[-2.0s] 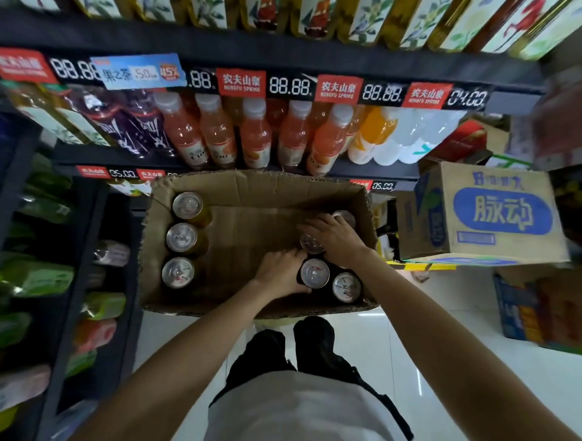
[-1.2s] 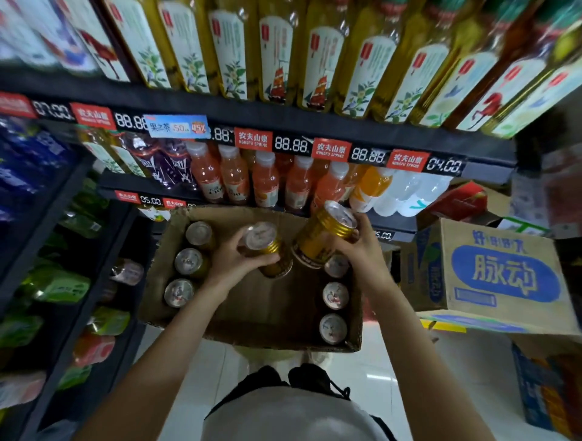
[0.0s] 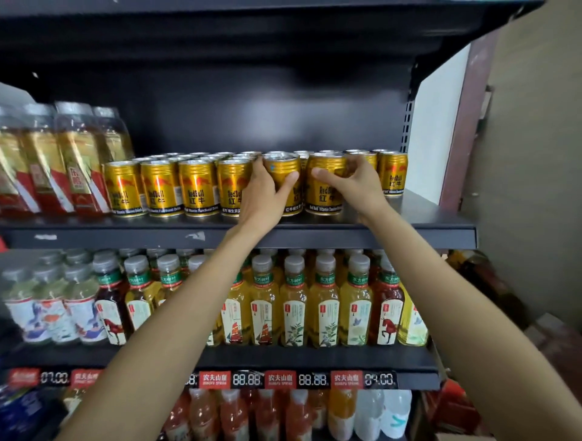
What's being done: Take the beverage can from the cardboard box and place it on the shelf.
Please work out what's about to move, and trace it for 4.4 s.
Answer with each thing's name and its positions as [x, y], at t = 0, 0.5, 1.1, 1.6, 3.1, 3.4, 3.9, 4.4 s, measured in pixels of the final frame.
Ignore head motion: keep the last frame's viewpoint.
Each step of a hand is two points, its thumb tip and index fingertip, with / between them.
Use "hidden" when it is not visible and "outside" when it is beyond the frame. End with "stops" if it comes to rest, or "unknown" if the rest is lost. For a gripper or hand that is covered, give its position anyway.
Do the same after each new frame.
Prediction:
gold Red Bull can: [326, 184] [320, 188] [311, 186] [310, 186] hidden hidden hidden [309, 185]
gold Red Bull can: hidden hidden hidden hidden outside outside outside [244, 306]
gold Red Bull can: hidden hidden hidden hidden outside outside outside [341, 320]
left hand: [296, 169]/[264, 152] [297, 203]/[280, 153] [280, 204]/[266, 152] [275, 203]/[262, 149] outside outside outside/[172, 430] [243, 275]/[256, 250]
right hand: [313, 169]/[339, 155] [311, 191]/[335, 153] [301, 202]/[323, 157] [299, 201]/[336, 152] outside outside outside/[259, 425] [351, 309]/[338, 279]

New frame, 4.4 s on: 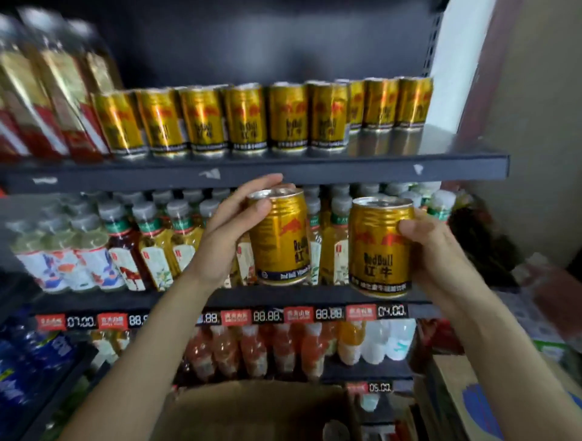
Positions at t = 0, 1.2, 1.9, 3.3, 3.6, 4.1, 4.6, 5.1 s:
gold Red Bull can: [280, 236] [395, 114] [368, 110] [375, 102] [370, 110] stops
gold Red Bull can: [381, 246] [415, 116] [397, 114] [397, 110] stops
left hand: [276, 205]/[284, 180] [416, 82]/[399, 59] [371, 117]/[380, 65] [397, 102]/[401, 69] [369, 136]/[373, 131] [176, 437]/[180, 420] outside outside
right hand: [391, 236]/[370, 210] [439, 92]/[429, 76] [410, 110]/[418, 75] [418, 121]/[425, 75] [434, 147]/[430, 130] [256, 435]/[253, 415] outside [329, 434]/[334, 407]

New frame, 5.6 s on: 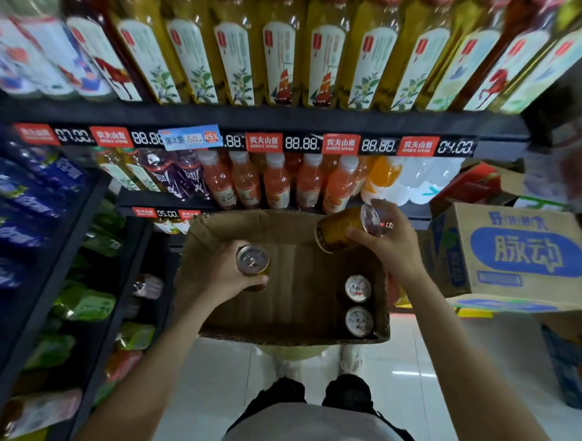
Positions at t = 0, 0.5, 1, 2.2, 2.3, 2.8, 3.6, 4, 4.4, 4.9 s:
gold Red Bull can: [254, 266] [581, 42] hidden outside outside outside outside stops
gold Red Bull can: [347, 228] outside hidden outside outside outside hidden hidden hidden hidden
left hand: [269, 281]/[255, 248] [578, 23]/outside unknown
right hand: [345, 229]/[369, 202] outside unknown

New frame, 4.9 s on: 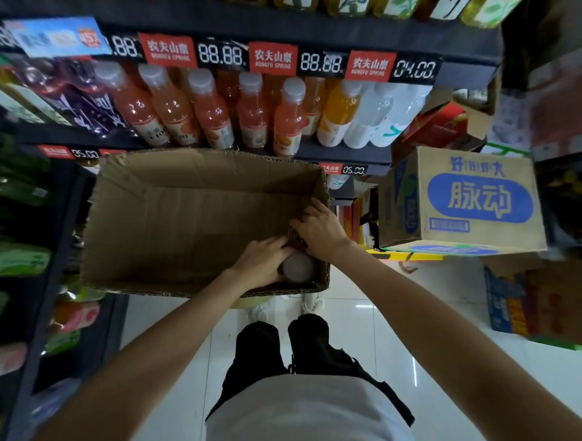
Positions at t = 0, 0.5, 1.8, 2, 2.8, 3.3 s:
gold Red Bull can: [297, 266] [242, 229] hidden hidden hidden hidden
gold Red Bull can: [299, 236] [302, 197] hidden hidden hidden hidden
left hand: [293, 272]/[299, 248] [252, 239]/[231, 215] unknown
right hand: [301, 236]/[292, 220] [305, 195]/[314, 168] unknown

